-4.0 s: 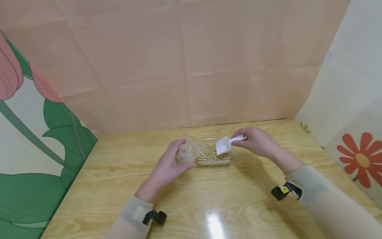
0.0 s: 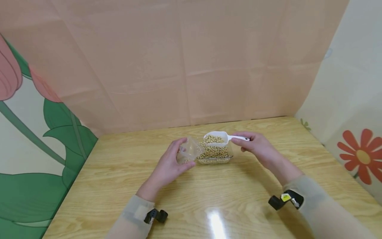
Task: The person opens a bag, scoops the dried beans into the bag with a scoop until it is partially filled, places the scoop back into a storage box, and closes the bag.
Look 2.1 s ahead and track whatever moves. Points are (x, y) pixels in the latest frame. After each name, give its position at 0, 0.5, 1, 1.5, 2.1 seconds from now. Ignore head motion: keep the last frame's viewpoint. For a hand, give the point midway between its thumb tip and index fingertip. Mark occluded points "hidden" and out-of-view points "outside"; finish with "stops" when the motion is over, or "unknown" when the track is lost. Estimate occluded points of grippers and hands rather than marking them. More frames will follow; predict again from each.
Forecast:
white plastic scoop: (222, 138) (214, 138) (208, 140) stops
right hand: (238, 138) (230, 137) (223, 137) (219, 138) (220, 137)

